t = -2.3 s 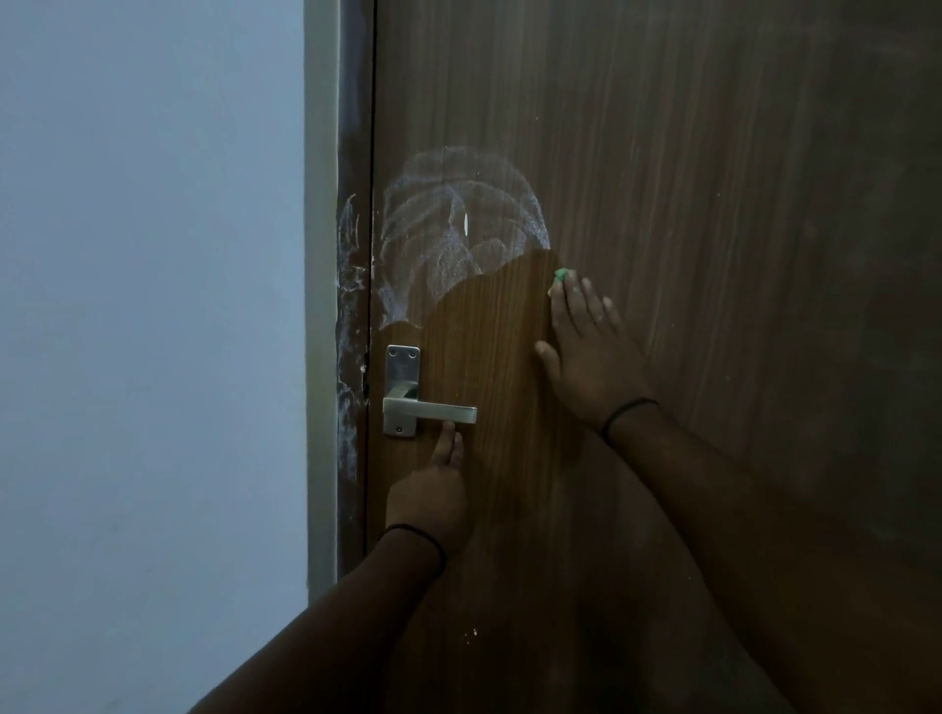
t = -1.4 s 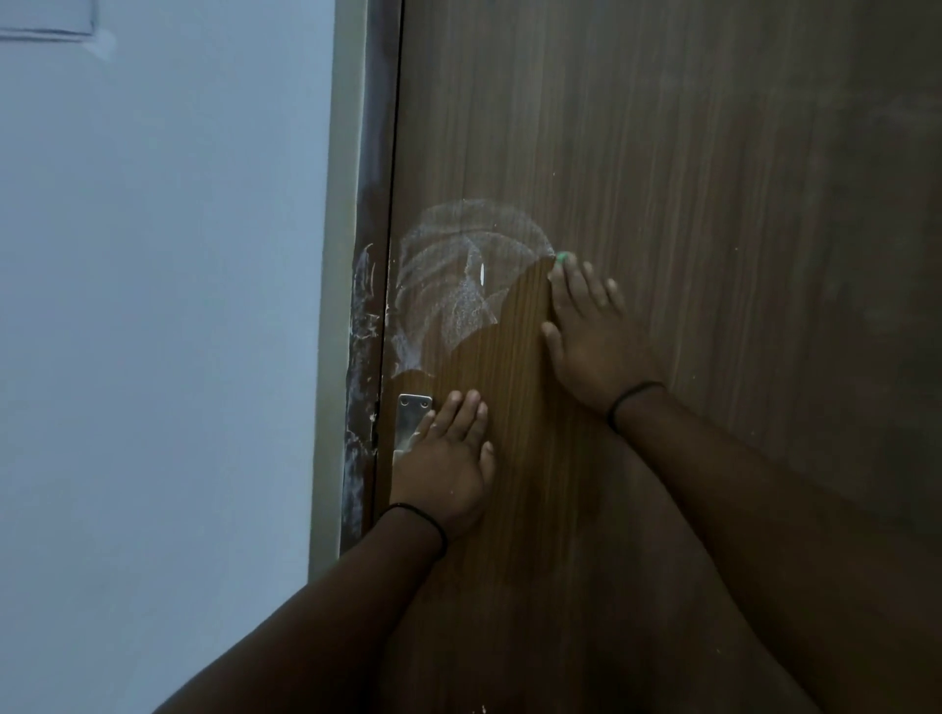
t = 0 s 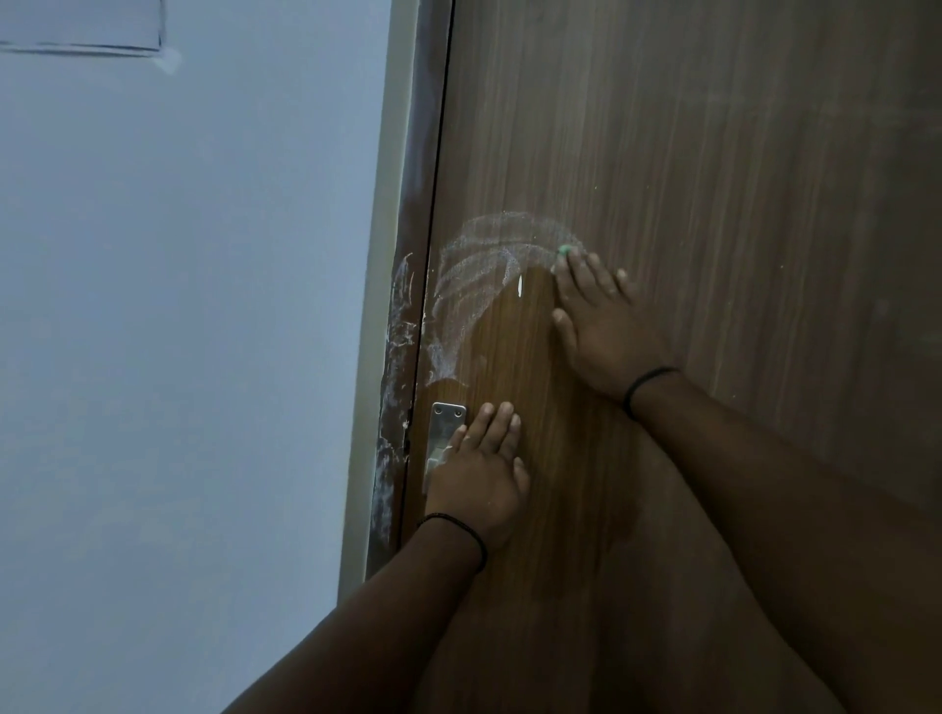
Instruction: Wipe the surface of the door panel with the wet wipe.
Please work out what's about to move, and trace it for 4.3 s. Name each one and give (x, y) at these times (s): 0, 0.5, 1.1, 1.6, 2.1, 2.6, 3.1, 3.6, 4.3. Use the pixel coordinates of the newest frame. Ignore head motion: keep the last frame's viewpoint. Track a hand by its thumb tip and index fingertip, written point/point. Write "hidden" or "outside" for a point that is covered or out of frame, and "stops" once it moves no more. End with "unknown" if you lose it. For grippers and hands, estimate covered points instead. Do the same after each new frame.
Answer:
small green wet wipe: (565, 250) (577, 235) (524, 238) (493, 244) (470, 242) (441, 238) (454, 289) (425, 311) (452, 338)
left hand: (517, 452)/(513, 406) (525, 424)/(519, 383) (531, 407)/(523, 366) (529, 410)/(524, 369) (523, 419)/(517, 376) (516, 437)/(511, 388) (513, 439)/(510, 394) (441, 436)/(437, 395) (428, 467)/(428, 427)
right hand: (561, 308)/(567, 260) (569, 292)/(580, 245) (519, 295)/(527, 244) (491, 300)/(495, 251) (475, 296)/(475, 247) (444, 290)/(444, 241) (472, 342)/(460, 295) (440, 362)/(431, 316) (471, 390)/(462, 344)

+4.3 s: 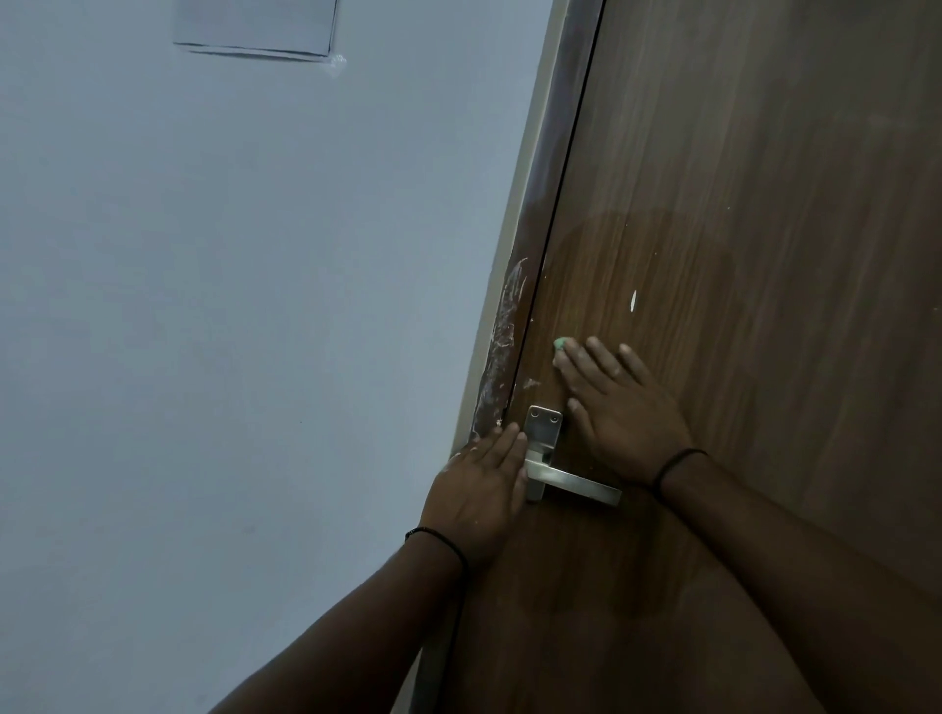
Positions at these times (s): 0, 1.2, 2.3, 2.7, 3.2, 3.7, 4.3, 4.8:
small green wet wipe: (559, 345) hidden (498, 318) (495, 346) (509, 343) (507, 345) (492, 376) (485, 390)
left hand: (524, 467)/(524, 427) (517, 510)/(511, 472) (508, 538)/(500, 488) (515, 572)/(506, 526) (504, 534)/(499, 486) (503, 541)/(496, 491) (503, 571)/(497, 521) (506, 590)/(495, 541)
right hand: (574, 398)/(567, 351) (536, 335)/(531, 284) (517, 371)/(507, 324) (512, 399)/(504, 352) (519, 398)/(516, 349) (507, 398)/(513, 349) (506, 414)/(499, 388) (518, 395)/(501, 402)

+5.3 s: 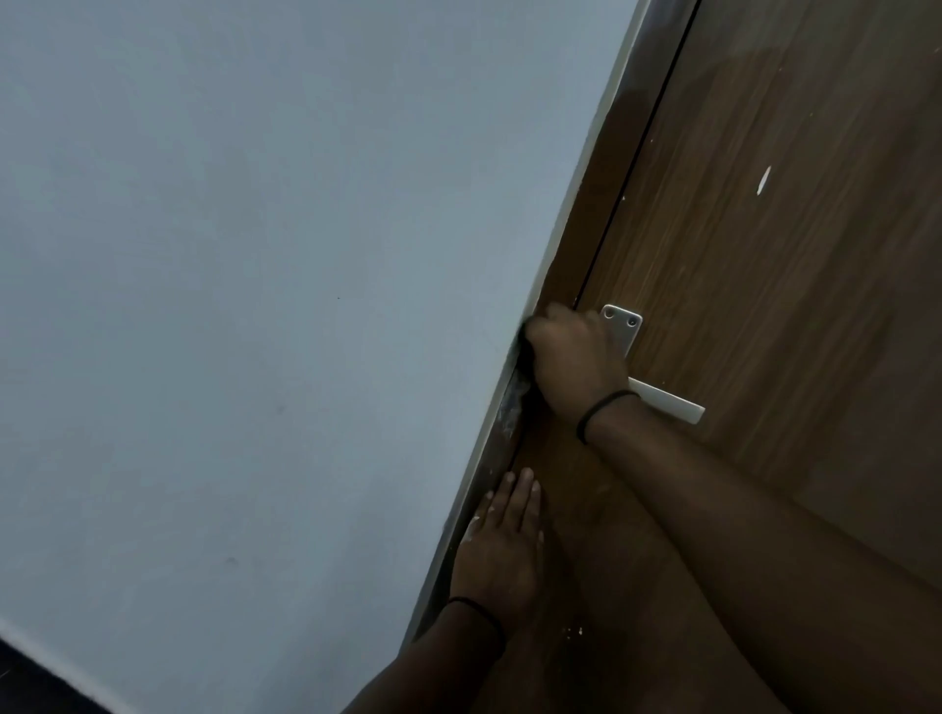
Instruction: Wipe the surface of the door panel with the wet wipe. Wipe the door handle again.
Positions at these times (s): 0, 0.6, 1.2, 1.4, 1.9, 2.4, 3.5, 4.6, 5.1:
small green wet wipe: hidden hidden hidden hidden hidden (579, 467) (593, 447) (574, 314) (641, 348)
left hand: (540, 542)/(535, 507) (529, 572)/(528, 530) (507, 623)/(509, 575) (494, 592)/(503, 560) (492, 583)/(499, 535) (500, 572)/(499, 523) (590, 445)/(601, 430) (541, 401)/(548, 392) (557, 376)/(562, 362)
right hand: (553, 349)/(543, 356) (530, 388)/(523, 392) (531, 444)/(518, 446) (527, 448)/(517, 447) (509, 476)/(503, 475) (582, 496)/(580, 484) (597, 451)/(599, 432) (597, 304)/(571, 302) (641, 328)/(631, 332)

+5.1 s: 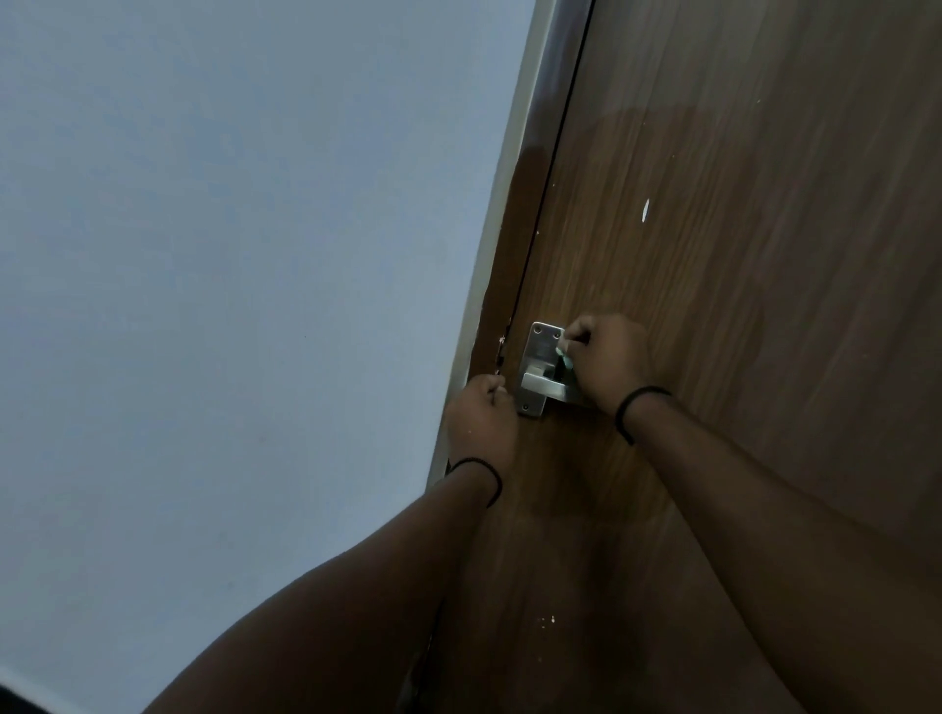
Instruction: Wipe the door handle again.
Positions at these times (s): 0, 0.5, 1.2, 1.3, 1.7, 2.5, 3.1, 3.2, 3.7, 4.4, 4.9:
small green wet wipe: (565, 356) (514, 363) (551, 380) (510, 381) (648, 405) (517, 367) (555, 422) (568, 380) (525, 428) (511, 413) (618, 459)
left hand: (495, 387)/(502, 374) (496, 388)/(506, 374) (500, 383)/(513, 378) (496, 383)/(520, 389) (487, 385)/(503, 384) (509, 372)/(512, 365) (523, 418)/(541, 429) (501, 416)/(522, 428) (478, 418)/(494, 427) (475, 417)/(493, 424) (532, 440)/(540, 434)
right hand: (564, 339)/(555, 344) (524, 368)/(504, 345) (573, 402)/(564, 387) (518, 400)/(506, 386) (652, 425)/(644, 421) (517, 401)/(523, 406) (562, 429)/(562, 420) (571, 410)/(578, 405) (520, 437)/(524, 442) (505, 418)/(508, 424) (613, 469)/(619, 456)

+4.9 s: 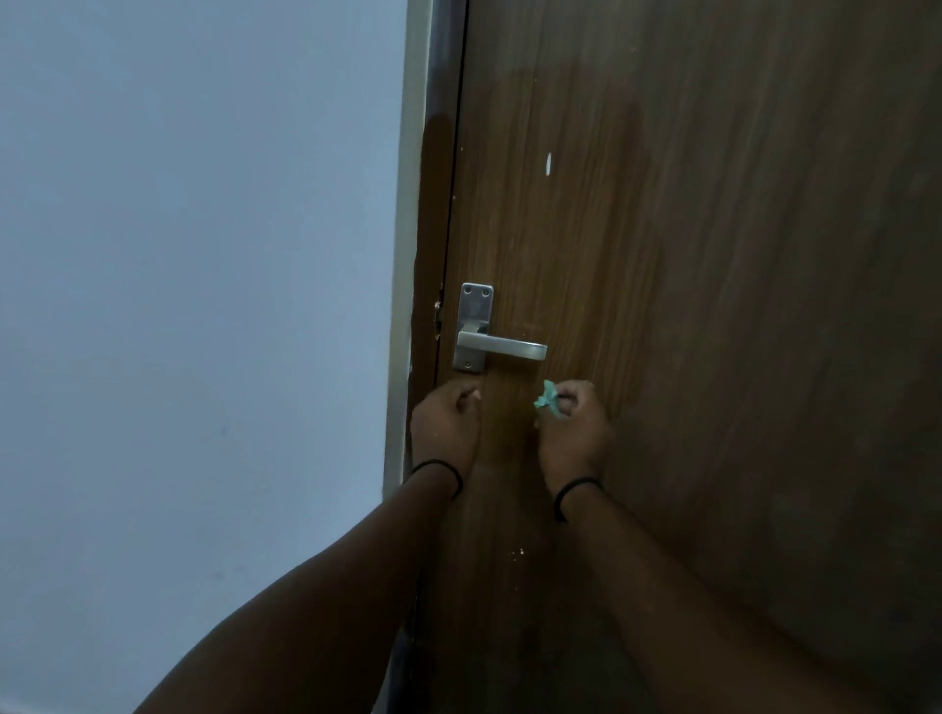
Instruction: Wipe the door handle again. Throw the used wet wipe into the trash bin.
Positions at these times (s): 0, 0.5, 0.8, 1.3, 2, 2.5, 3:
small green wet wipe: (548, 397) (541, 350) (516, 336) (525, 246) (764, 263) outside outside
left hand: (470, 393)/(479, 387) (530, 344)/(536, 341) (500, 323)/(499, 316) (519, 246)/(521, 242) (754, 264)/(761, 263) outside outside
right hand: (545, 407)/(547, 394) (561, 335)/(550, 341) (514, 340)/(506, 309) (540, 245)/(532, 244) (774, 263)/(766, 251) outside outside

